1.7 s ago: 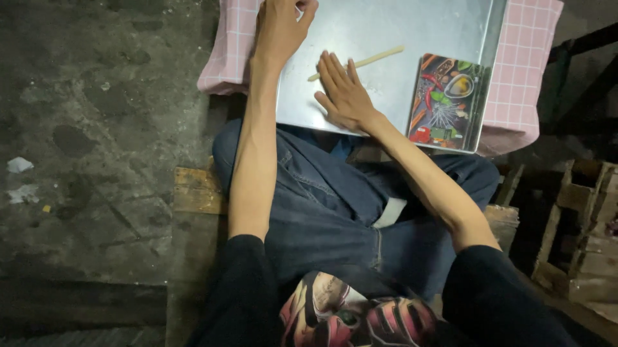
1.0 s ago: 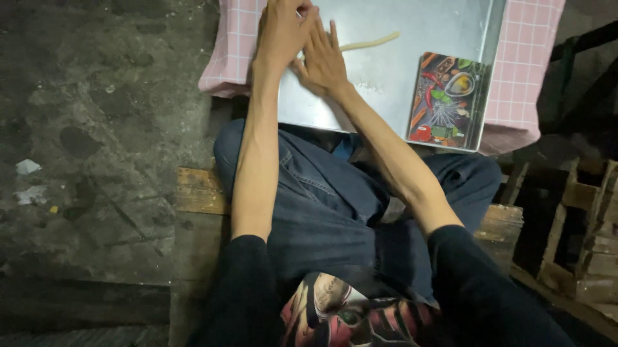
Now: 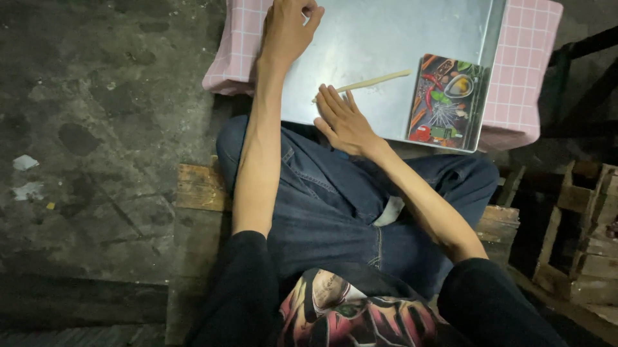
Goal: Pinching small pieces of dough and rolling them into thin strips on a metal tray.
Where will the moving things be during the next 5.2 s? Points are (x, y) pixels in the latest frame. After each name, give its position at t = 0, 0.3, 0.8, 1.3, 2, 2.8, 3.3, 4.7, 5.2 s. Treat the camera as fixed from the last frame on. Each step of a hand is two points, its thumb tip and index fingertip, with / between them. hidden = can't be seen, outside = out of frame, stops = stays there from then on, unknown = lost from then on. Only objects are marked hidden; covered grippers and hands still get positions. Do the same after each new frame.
long dough strip: (361, 84) (353, 55) (351, 51) (359, 46) (363, 44) (352, 50) (350, 52) (358, 85) (344, 46)
left hand: (318, 7)/(312, 18) (317, 7)/(310, 17) (316, 4)/(307, 15) (306, 54)/(300, 56) (307, 53)/(303, 60) (303, 30)/(296, 34) (307, 23)/(298, 27) (314, 28)/(305, 29) (317, 31)/(306, 28)
right hand: (315, 120)/(317, 92) (290, 66)/(299, 30) (330, 51)/(333, 20) (314, 63)/(312, 59) (318, 61)/(315, 57) (308, 81)/(311, 48) (303, 90)/(307, 58) (362, 111)/(363, 83) (336, 28)/outside

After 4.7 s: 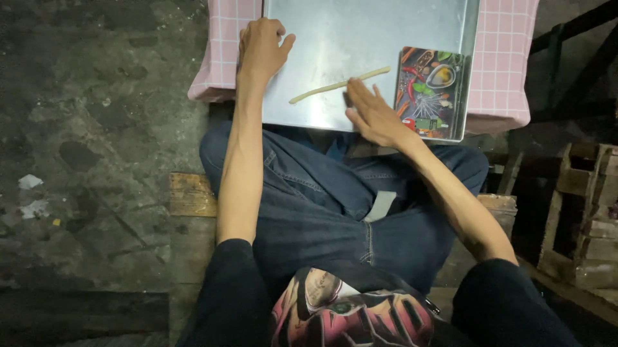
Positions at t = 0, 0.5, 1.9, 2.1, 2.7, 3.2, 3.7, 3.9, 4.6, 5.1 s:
long dough strip: (340, 85) (325, 47) hidden (336, 32) (348, 72) (337, 52) (338, 53) (338, 53) (335, 43) (339, 53)
right hand: (345, 111)/(346, 83) (315, 30)/outside unknown

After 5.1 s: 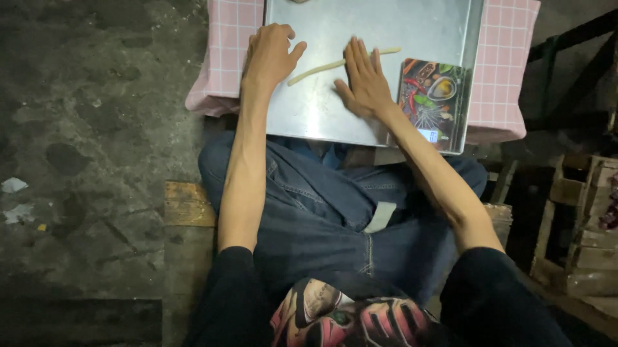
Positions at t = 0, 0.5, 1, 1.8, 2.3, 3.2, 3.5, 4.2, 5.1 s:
long dough strip: (343, 63) (345, 70) (339, 46) (350, 48) (348, 88) (340, 64) (349, 89) (337, 63) (343, 80)
left hand: (303, 42)/(292, 37) (304, 44)/(292, 38) (303, 40)/(291, 34) (302, 40)/(290, 33) (304, 38)/(292, 33) (299, 34)/(285, 33) (300, 34)/(285, 32) (295, 30)/(282, 30) (294, 31)/(280, 30)
right hand: (335, 80)/(347, 43) (326, 96)/(334, 61) (309, 53)/(325, 16) (297, 51)/(317, 15) (339, 120)/(334, 95) (300, 94)/(303, 59) (317, 129)/(310, 103) (270, 92)/(272, 59) (267, 107)/(271, 74)

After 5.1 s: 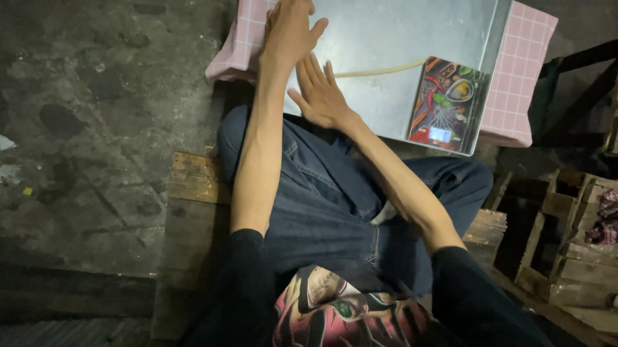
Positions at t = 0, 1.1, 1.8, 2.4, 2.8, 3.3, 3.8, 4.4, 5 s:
long dough strip: (367, 73) (356, 50) (357, 53) (332, 64) (340, 57) (335, 59) (335, 59) (341, 60) (347, 63)
short dough strip: hidden hidden hidden (434, 35) (422, 61) (412, 72) stops
left hand: (324, 19)/(310, 16) (387, 50)/(388, 36) (384, 45)/(384, 45) (381, 40)/(380, 45) (382, 40)/(384, 30) (374, 74)/(366, 82) (364, 80)/(364, 77) (363, 62)/(354, 48) (365, 67)/(367, 64)
right hand: (289, 91)/(295, 59) (400, 46)/(399, 37) (389, 47)/(390, 46) (399, 47)/(401, 51) (397, 68)/(393, 58) (392, 80)/(391, 81) (393, 84)/(391, 82) (386, 51)/(386, 29) (391, 71)/(389, 62)

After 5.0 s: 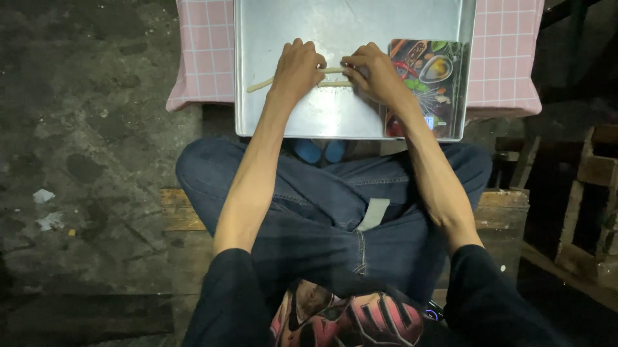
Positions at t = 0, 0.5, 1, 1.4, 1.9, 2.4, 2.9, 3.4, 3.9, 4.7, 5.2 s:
long dough strip: (299, 73) (300, 72) (299, 73) (283, 79) (280, 82) (271, 82) (282, 71) (294, 59) (321, 54) (319, 57) (317, 58)
left hand: (321, 71)/(324, 67) (314, 73)/(318, 65) (316, 68)/(316, 72) (314, 67)/(314, 71) (320, 64)/(321, 49) (325, 68)/(324, 73) (311, 62)/(305, 45) (295, 57)/(291, 60) (319, 51)/(321, 55) (318, 56)/(321, 58) (315, 60)/(318, 58)
right hand: (344, 73)/(340, 63) (360, 64)/(352, 56) (321, 75)/(323, 71) (318, 73)/(322, 74) (345, 70)/(342, 62) (347, 75)/(345, 68) (345, 71)/(343, 61) (301, 62)/(302, 59) (350, 57)/(348, 48) (343, 62)/(343, 54) (340, 59)/(340, 46)

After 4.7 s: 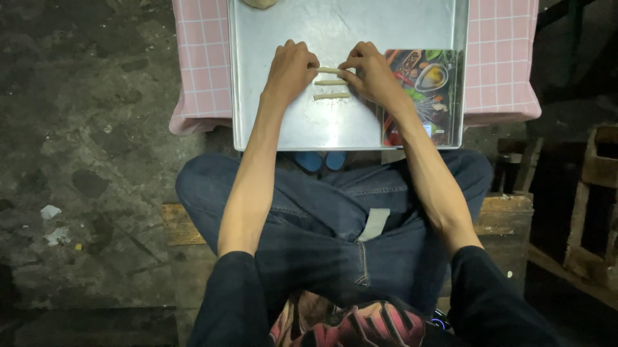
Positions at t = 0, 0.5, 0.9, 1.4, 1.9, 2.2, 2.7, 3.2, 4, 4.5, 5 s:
long dough strip: (315, 69) (312, 70) (309, 66) hidden hidden hidden (300, 60) (325, 60) stops
short dough strip: hidden hidden hidden (318, 65) (329, 67) stops
left hand: (313, 68)/(316, 70) (311, 72)/(313, 70) (312, 71)/(311, 69) (302, 63)/(304, 67) (310, 60)/(312, 54) (308, 64)/(310, 67) (292, 59)/(295, 64) (308, 60)/(312, 55) (304, 62)/(309, 54) (305, 61)/(310, 62) (307, 62)/(311, 59)
right hand: (338, 74)/(338, 65) (335, 71)/(335, 58) (313, 65)/(314, 63) (315, 63)/(320, 68) (343, 64)/(339, 58) (340, 70)/(338, 65) (310, 60)/(306, 44) (346, 58)/(342, 49) (352, 54)/(346, 50) (341, 61)/(340, 54) (347, 57)/(344, 49)

